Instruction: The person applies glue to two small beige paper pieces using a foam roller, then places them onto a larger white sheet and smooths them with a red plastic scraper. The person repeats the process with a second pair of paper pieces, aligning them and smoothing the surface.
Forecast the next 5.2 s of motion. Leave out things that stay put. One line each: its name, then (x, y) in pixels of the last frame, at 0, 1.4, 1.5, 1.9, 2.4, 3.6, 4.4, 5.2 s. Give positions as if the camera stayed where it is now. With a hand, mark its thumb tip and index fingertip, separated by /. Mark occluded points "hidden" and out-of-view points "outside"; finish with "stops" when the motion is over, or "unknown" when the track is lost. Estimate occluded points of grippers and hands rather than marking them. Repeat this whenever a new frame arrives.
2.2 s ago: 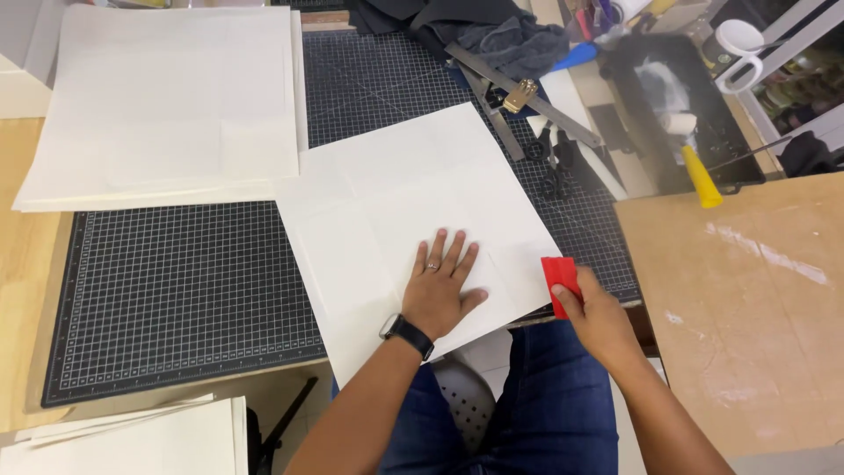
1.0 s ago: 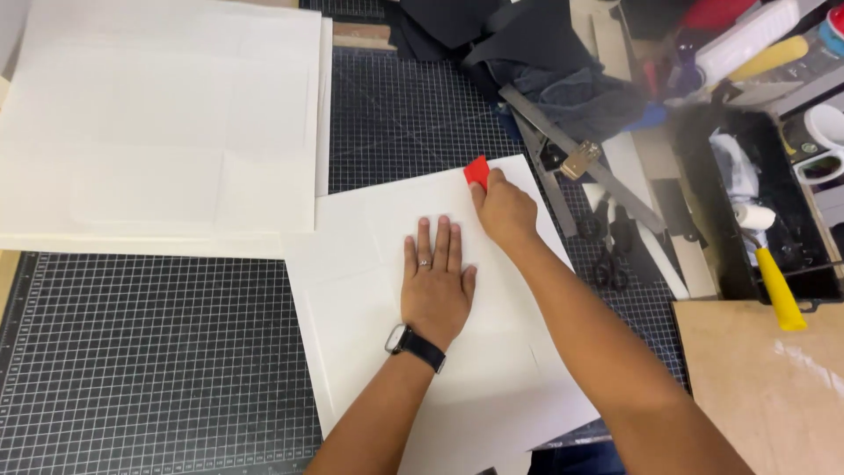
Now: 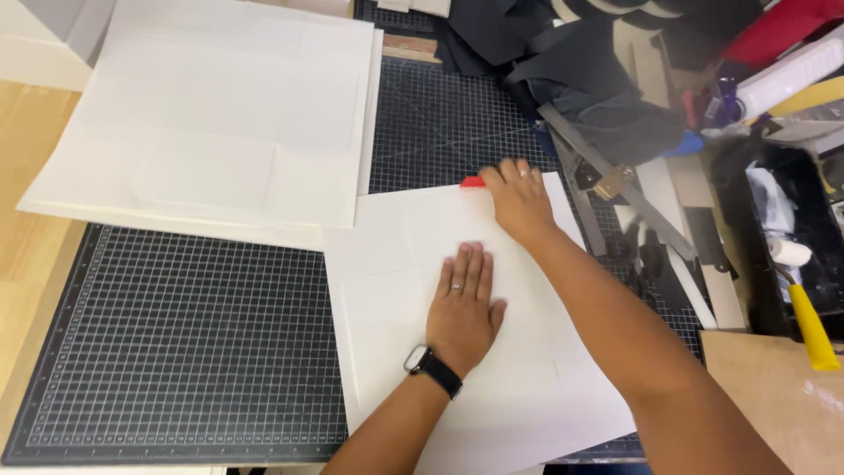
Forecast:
red plastic scraper: (483, 181) (477, 238) (477, 243) (475, 252) (467, 253) (444, 258) (470, 395) (473, 470)
left hand: (505, 304)/(488, 258) (485, 310)/(481, 269) (483, 309)/(480, 268) (482, 311)/(480, 273) (481, 316)/(481, 276) (471, 344)/(479, 306) (419, 352)/(425, 310) (423, 353)/(425, 311)
right hand: (495, 187)/(487, 181) (485, 243)/(485, 237) (485, 249)/(486, 243) (483, 257)/(488, 252) (475, 262)/(475, 253) (456, 268)/(448, 255) (486, 391)/(480, 387) outside/(477, 459)

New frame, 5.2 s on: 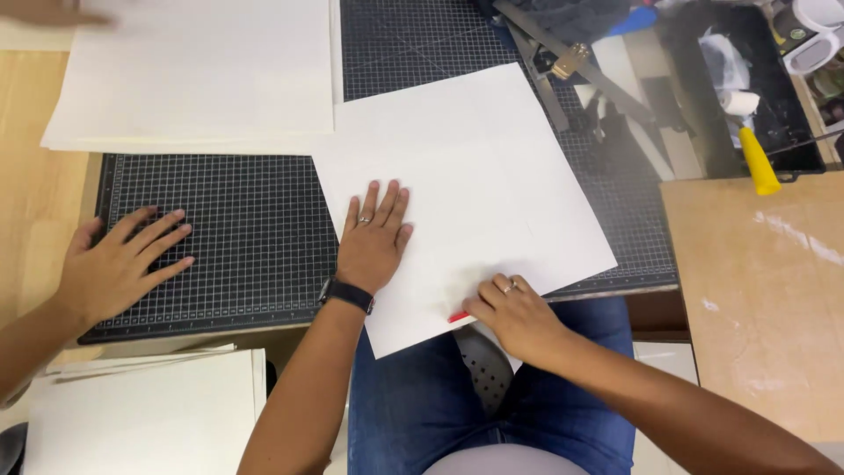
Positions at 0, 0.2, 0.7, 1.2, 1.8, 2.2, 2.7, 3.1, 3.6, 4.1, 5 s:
red plastic scraper: (466, 314) (465, 293) (584, 278) (571, 256) (470, 290) (471, 294) (470, 289) (482, 279) (526, 262) (663, 182) (665, 218)
large white paper sheet: (455, 202) (455, 202) (457, 208) (452, 183) (453, 174) (453, 174) (453, 174) (453, 174) (453, 174) (453, 174) (486, 248)
left hand: (409, 226)/(407, 192) (412, 231)/(409, 197) (481, 333)/(494, 284) (497, 286)/(500, 264) (420, 257)/(416, 220) (422, 255)/(416, 219) (426, 257)/(419, 220) (426, 257)/(419, 220) (426, 258)/(419, 221) (428, 282)/(418, 241) (338, 360)/(359, 341)
right hand: (477, 314)/(469, 307) (479, 294)/(468, 288) (575, 285)/(578, 270) (564, 264)/(562, 250) (481, 288)/(470, 283) (476, 293)/(471, 287) (477, 289)/(467, 284) (483, 279)/(478, 276) (533, 266)/(519, 261) (655, 196)/(674, 166) (557, 337)/(513, 321)

